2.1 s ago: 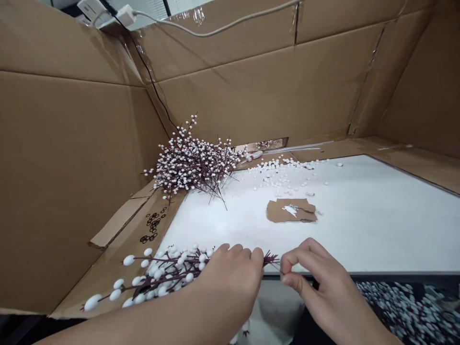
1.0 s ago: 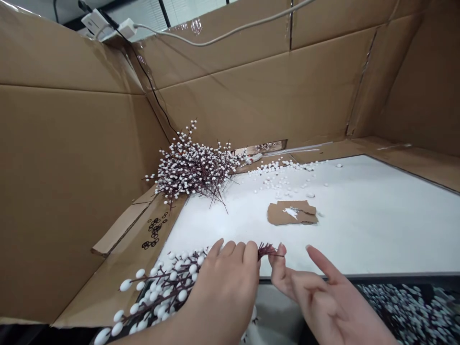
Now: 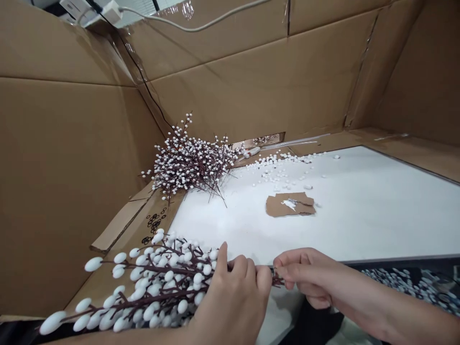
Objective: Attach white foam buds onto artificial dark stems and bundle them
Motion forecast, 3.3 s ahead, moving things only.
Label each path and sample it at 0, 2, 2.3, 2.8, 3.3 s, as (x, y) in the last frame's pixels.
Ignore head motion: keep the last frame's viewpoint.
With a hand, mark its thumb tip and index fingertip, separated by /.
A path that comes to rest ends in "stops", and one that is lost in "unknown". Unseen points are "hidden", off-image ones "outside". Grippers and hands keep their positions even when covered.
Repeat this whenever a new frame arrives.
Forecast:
bundle of dark stems with white buds: (169, 286) (175, 274) (177, 273) (176, 267) (179, 256)
single black rubber band: (273, 274) hidden hidden (294, 251) (292, 235)
left hand: (256, 285)/(256, 286) (251, 288)/(262, 278) (266, 276)/(269, 279) (278, 268)/(272, 282) (276, 251)/(266, 269)
right hand: (281, 271)/(279, 277) (318, 298)/(288, 282) (311, 274)/(296, 274) (299, 228)/(295, 233) (285, 212)/(280, 215)

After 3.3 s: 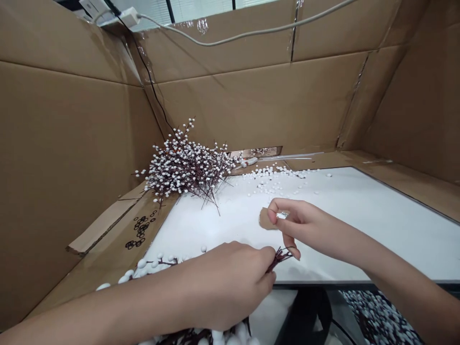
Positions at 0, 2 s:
bundle of dark stems with white buds: (169, 265) (233, 314)
left hand: (270, 266)/(258, 285) (263, 248)/(255, 268)

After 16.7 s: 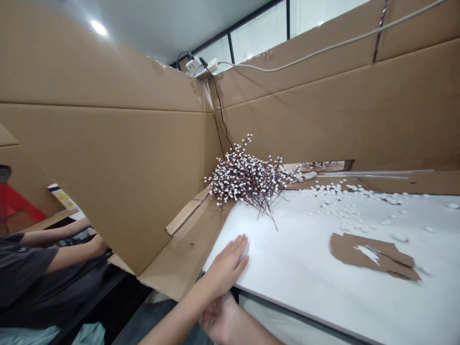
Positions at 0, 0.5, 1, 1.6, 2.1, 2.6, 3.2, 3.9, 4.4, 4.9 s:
bunch of small black rubber bands: hidden (231, 256) (231, 256) hidden hidden hidden hidden (233, 309) (314, 310) outside
left hand: (249, 257)/(251, 239) (214, 228)/(225, 229) (206, 239)/(205, 232) (248, 254)/(249, 241) (245, 279)/(257, 265) (234, 310)/(249, 286) (226, 326)/(241, 307) (217, 305)/(225, 292) (314, 286)/(337, 312) (443, 250)/outside
right hand: (210, 272)/(197, 286) (210, 286)/(206, 277) (210, 285)/(204, 276) (216, 282)/(219, 279) (223, 273)/(227, 272) (223, 277)/(219, 278) (221, 283)/(222, 284) (233, 289)/(231, 296) unknown

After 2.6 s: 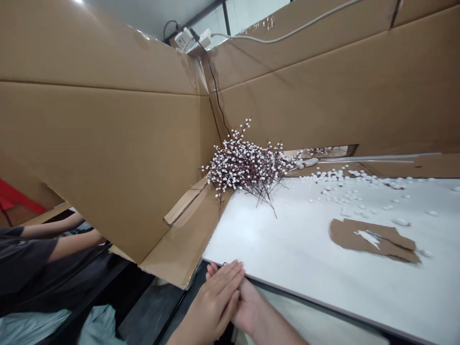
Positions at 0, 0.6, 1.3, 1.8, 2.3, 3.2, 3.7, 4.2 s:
bunch of small black rubber bands: hidden hidden (233, 293) (314, 296) outside outside outside outside
left hand: (234, 294)/(249, 272) (227, 309)/(240, 291) (217, 290)/(225, 278) (315, 274)/(337, 297) (452, 234)/outside (337, 211)/(346, 225) (343, 219)/(357, 223) (357, 252)/(347, 213)
right hand: (222, 264)/(219, 265) (221, 270)/(222, 271) (233, 275)/(231, 282) unknown

